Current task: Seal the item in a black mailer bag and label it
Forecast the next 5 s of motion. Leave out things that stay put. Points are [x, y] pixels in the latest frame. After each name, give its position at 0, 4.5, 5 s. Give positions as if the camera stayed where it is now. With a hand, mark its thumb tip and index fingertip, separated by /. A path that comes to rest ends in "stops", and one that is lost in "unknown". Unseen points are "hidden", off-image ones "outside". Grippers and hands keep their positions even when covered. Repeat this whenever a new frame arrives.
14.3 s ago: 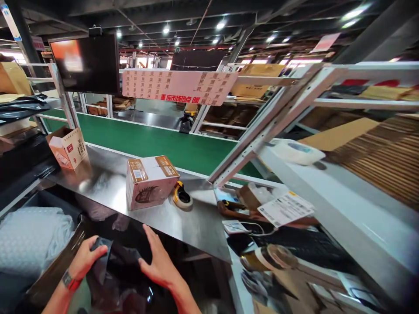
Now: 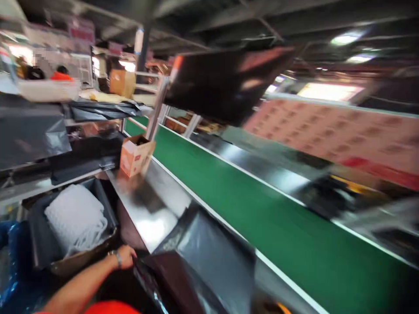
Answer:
black plastic mailer bag: [200, 264] outside outside

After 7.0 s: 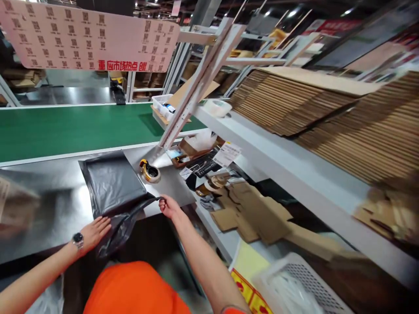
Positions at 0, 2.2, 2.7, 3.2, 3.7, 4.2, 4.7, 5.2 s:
black plastic mailer bag: [115, 194] [119, 187] [118, 179] [116, 170] [119, 172] [114, 174] [115, 182] [111, 181]
left hand: [100, 232]/[113, 227] [102, 200]/[102, 202] unknown

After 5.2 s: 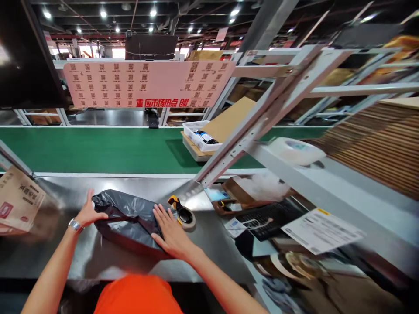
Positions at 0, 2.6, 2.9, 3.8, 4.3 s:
black plastic mailer bag: [130, 223] [130, 242] [130, 242] [146, 234] [132, 234]
yellow tape dispenser with tape roll: [183, 214] [107, 200] [106, 200] [134, 208] [128, 207]
right hand: [152, 234]/[150, 210] [99, 208]/[102, 192] [95, 205]/[100, 191] [124, 211]/[125, 200] [125, 215]/[120, 201]

